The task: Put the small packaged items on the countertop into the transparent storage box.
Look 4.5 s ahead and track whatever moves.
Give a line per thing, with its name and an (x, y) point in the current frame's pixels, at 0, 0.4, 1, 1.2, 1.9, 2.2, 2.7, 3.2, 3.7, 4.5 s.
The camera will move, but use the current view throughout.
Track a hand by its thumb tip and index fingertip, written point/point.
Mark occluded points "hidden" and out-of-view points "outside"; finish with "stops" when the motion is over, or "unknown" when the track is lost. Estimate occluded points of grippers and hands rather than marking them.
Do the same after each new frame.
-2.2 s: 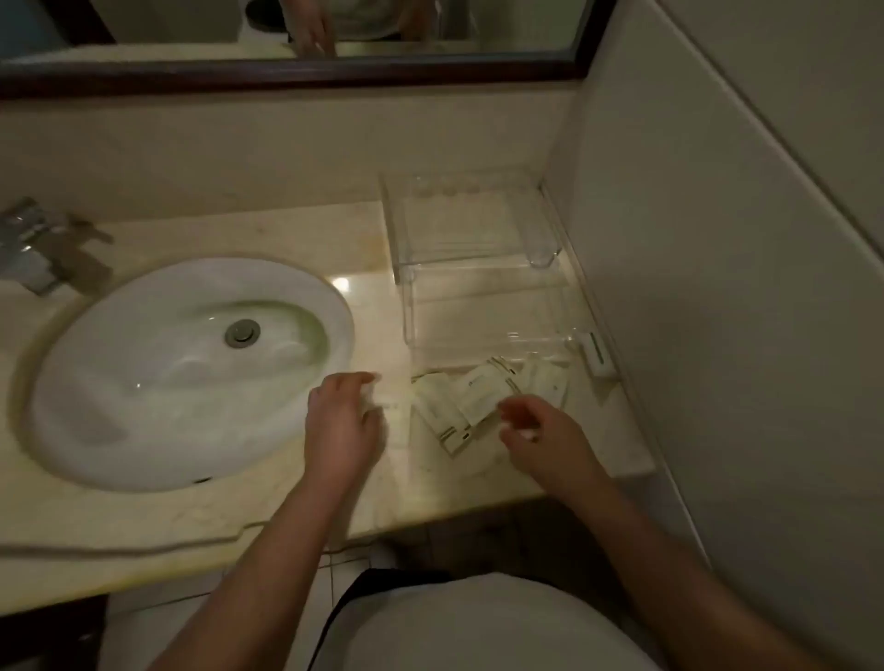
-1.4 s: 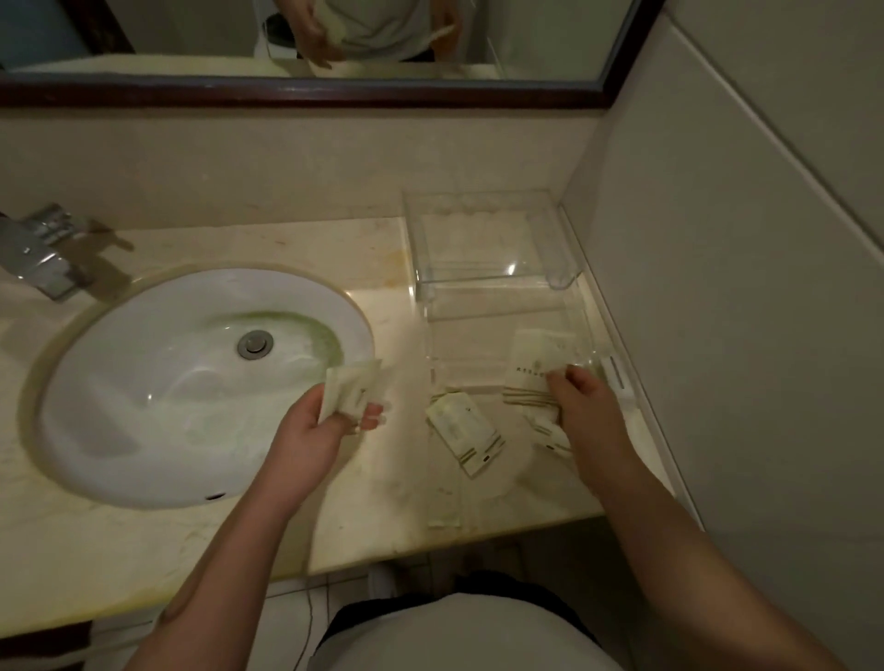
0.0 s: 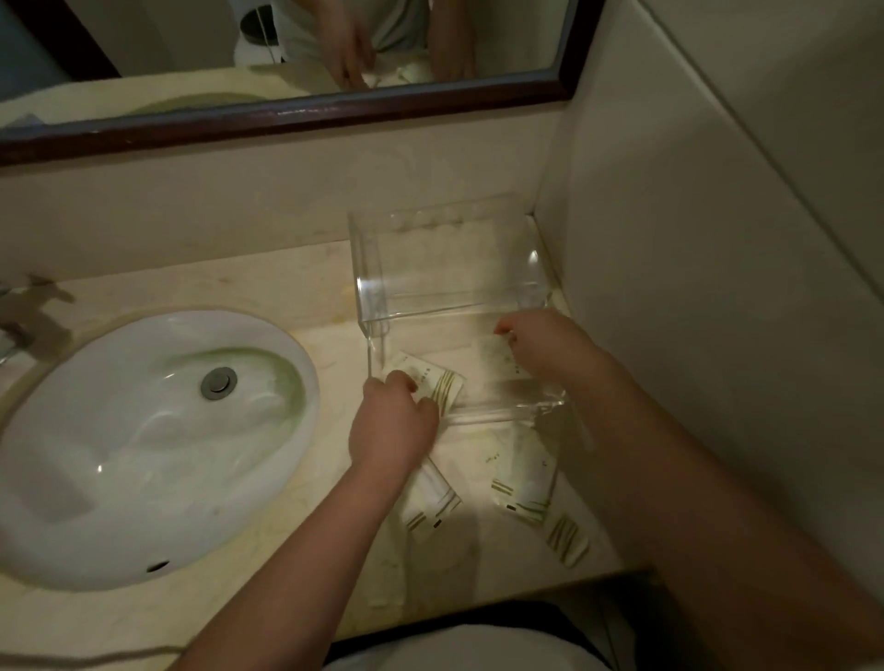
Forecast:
small cream sachet with gold stripes: (512, 361) (488, 369) (480, 376) (483, 376) stops
small cream sachet with gold stripes: (428, 497) (428, 497) (428, 497) (428, 497) (430, 490) (427, 476) (398, 409) (423, 369) (432, 331) (416, 326)
small cream sachet with gold stripes: (525, 473) (525, 473) (525, 473) (525, 473) (515, 475) (528, 464) (494, 434) (541, 400) (509, 327) (480, 325)
left hand: (423, 400)/(411, 386) (450, 421)/(449, 381) (451, 416)/(443, 380) (431, 416)/(435, 389) (426, 478)/(393, 440) (414, 469)/(413, 447) (363, 450)/(378, 444) (386, 388)/(405, 379) (416, 355)/(430, 342) (448, 362)/(438, 326)
right hand: (512, 343)/(493, 334) (503, 357)/(498, 336) (483, 379)/(482, 351) (490, 377)/(489, 354) (495, 479)/(552, 419) (516, 471)/(503, 456) (474, 457)/(493, 451) (533, 405)/(538, 395) (524, 351)/(519, 343) (490, 344)/(480, 331)

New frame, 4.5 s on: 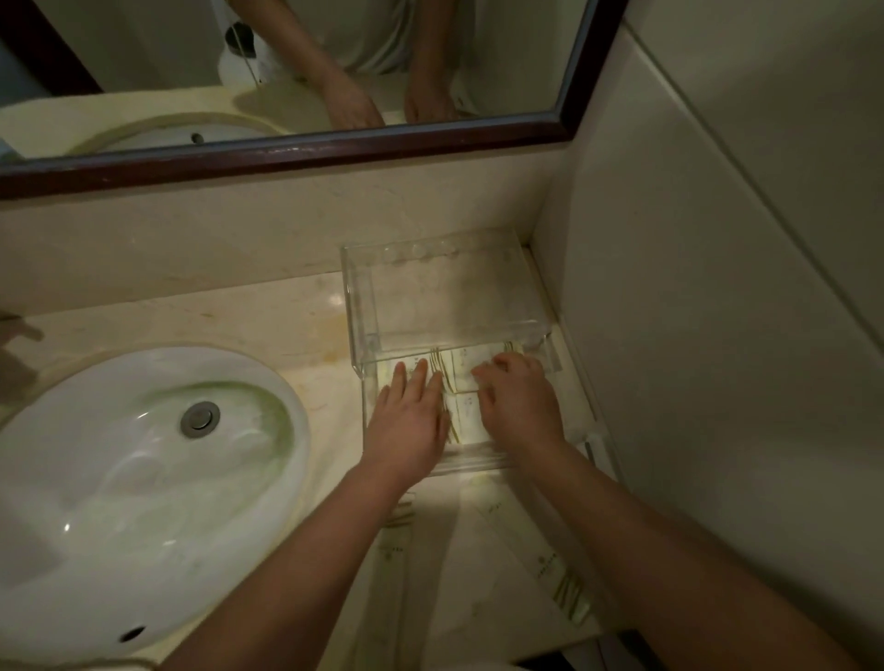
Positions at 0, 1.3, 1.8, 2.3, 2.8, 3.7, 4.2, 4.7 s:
long cream packet with gold stripes: (385, 578) (409, 535) (375, 538) (380, 456) (392, 404) (402, 407) (422, 388) (453, 423)
long cream packet with gold stripes: (533, 553) (501, 532) (489, 546) (471, 463) (516, 433) (529, 415) (531, 427) (528, 390)
left hand: (445, 406)/(435, 366) (395, 563)/(399, 556) (362, 521)/(376, 535) (367, 439)/(372, 456) (356, 395)/(364, 390) (401, 383)/(418, 383) (405, 388)/(393, 385) (433, 442)/(441, 446)
right hand: (488, 386)/(477, 371) (488, 539)/(515, 506) (489, 501)/(491, 499) (489, 432)/(481, 435) (526, 403)/(514, 405) (536, 391)/(525, 396) (542, 399)/(532, 404) (555, 390)/(547, 396)

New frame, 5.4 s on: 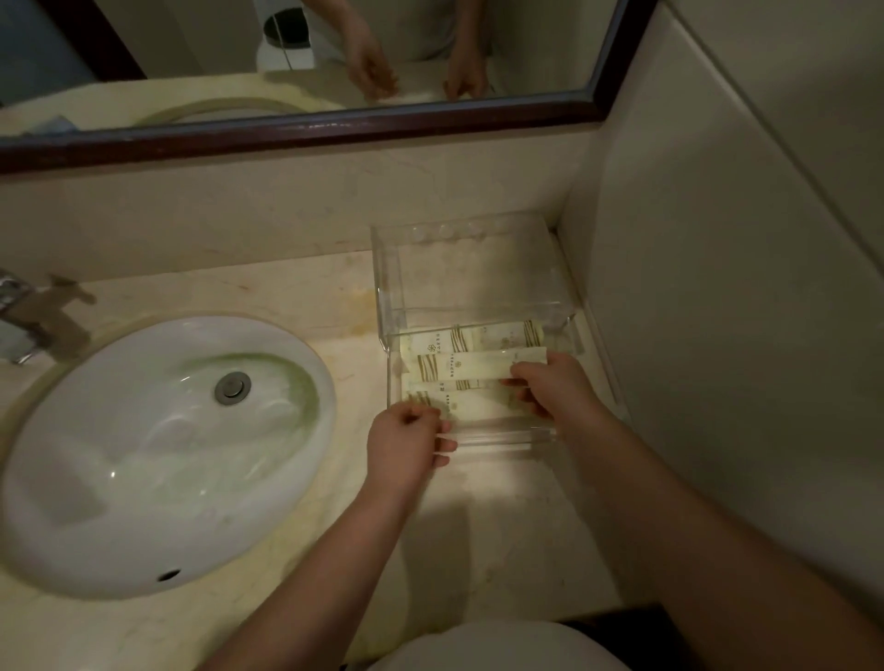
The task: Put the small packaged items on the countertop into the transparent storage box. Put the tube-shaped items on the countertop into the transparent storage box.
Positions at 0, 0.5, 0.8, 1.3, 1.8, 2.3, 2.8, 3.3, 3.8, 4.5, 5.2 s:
small clear packet with white contents: (613, 429) (613, 429) (613, 429) (604, 443) (503, 407) (56, 464) outside outside (82, 464) (473, 506) (559, 400)
long cream packet with gold stripes: hidden hidden hidden hidden hidden outside outside outside outside (329, 485) (469, 344)
left hand: (430, 416)/(441, 411) (484, 449)/(471, 406) (478, 455)/(472, 411) (492, 429)/(469, 376) (337, 481)/(322, 434) outside outside outside outside (340, 455)/(319, 457) (471, 353)/(464, 353)
right hand: (519, 371)/(511, 363) (510, 363)/(527, 346) (516, 368)/(537, 350) (595, 473)/(621, 448) (501, 448)/(502, 456) (26, 508)/(38, 503) outside outside (45, 504)/(48, 498) (469, 536)/(465, 525) (564, 405)/(564, 402)

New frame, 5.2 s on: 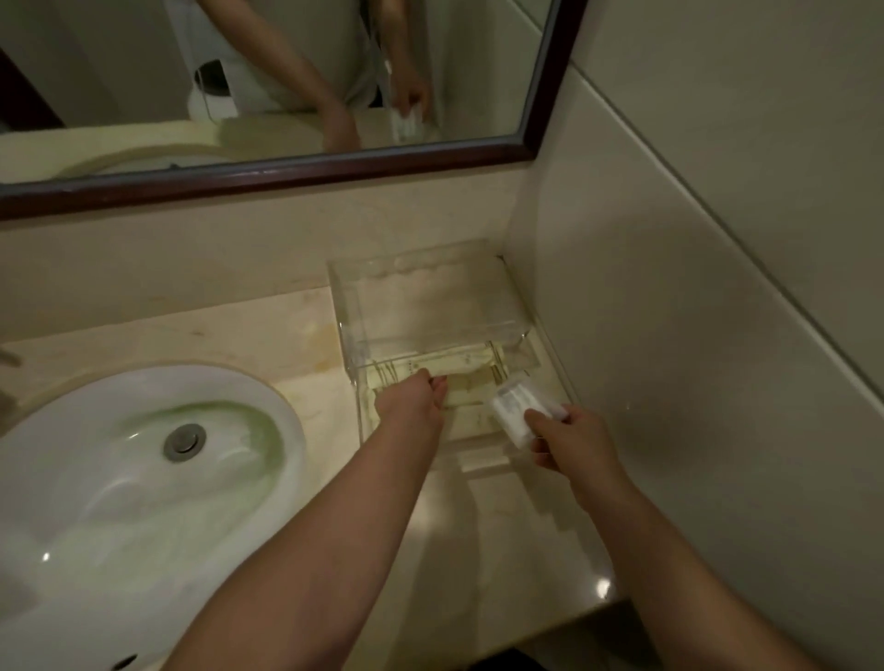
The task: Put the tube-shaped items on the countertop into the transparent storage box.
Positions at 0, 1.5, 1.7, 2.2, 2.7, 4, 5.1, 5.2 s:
small clear packet with white contents: (525, 411) (505, 404) stops
clear packet with dark razor and small tube: outside outside outside outside outside outside (490, 530) (514, 497)
wrapped pink toothbrush: outside outside outside outside outside outside (314, 447) (338, 419)
left hand: (438, 376)/(431, 377) (357, 453)/(348, 413) (147, 542)/(133, 505) outside outside outside (246, 510)/(271, 513) (273, 466)/(296, 475)
right hand: (530, 416)/(530, 412) (400, 434)/(399, 402) (270, 502)/(265, 463) outside outside outside (536, 529)/(528, 514) (558, 486)/(550, 482)

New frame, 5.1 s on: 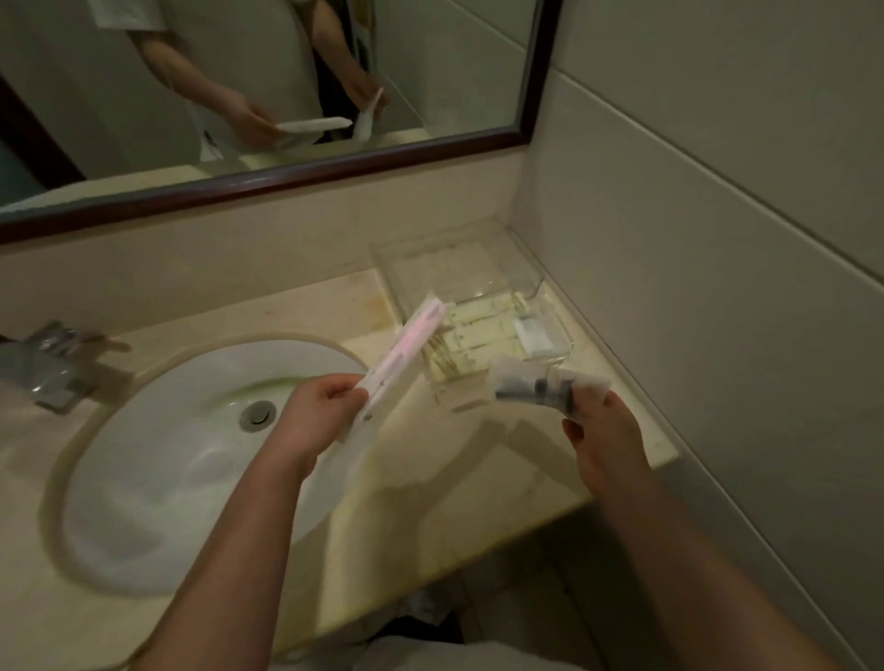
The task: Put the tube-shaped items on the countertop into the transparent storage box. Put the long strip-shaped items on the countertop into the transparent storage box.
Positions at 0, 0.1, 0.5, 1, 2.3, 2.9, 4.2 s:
clear packet with dark razor and small tube: (546, 386) (558, 369) (517, 336) (482, 356) stops
wrapped pink toothbrush: (398, 360) (410, 342) (402, 330) (449, 323) (472, 319) stops
left hand: (362, 396)/(381, 395) (372, 369)/(393, 371) (367, 347)/(388, 336) (422, 328)/(443, 322) (434, 323)/(419, 304) (482, 333)/(451, 319) (7, 578)/outside
right hand: (579, 386)/(570, 384) (589, 361)/(582, 363) (535, 319)/(534, 322) (508, 343)/(513, 319) (524, 287)/(529, 296) (513, 293)/(538, 286) (197, 470)/(196, 434)

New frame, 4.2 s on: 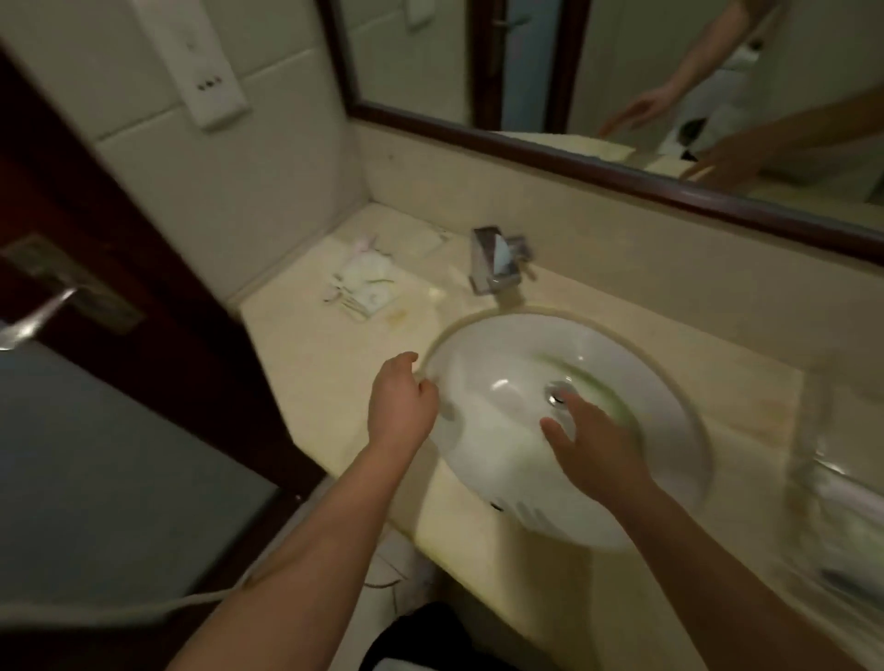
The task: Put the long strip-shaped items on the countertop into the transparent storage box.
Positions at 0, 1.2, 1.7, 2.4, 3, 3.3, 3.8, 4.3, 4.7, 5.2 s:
wrapped pink toothbrush: (351, 266) (321, 238) (281, 193) (514, 346) outside outside outside outside outside outside
small cream sachet with gold stripes: (370, 268) (338, 226) (330, 204) (589, 426) outside outside outside outside outside outside
left hand: (421, 381)/(411, 353) (326, 277)/(324, 285) (273, 222)/(268, 218) (505, 304)/(530, 327) outside outside outside outside (871, 536)/(883, 537) (845, 519)/(843, 513)
right hand: (544, 420)/(555, 391) (364, 263)/(400, 260) (391, 245)/(395, 255) (635, 457)/(634, 429) outside outside outside outside outside outside

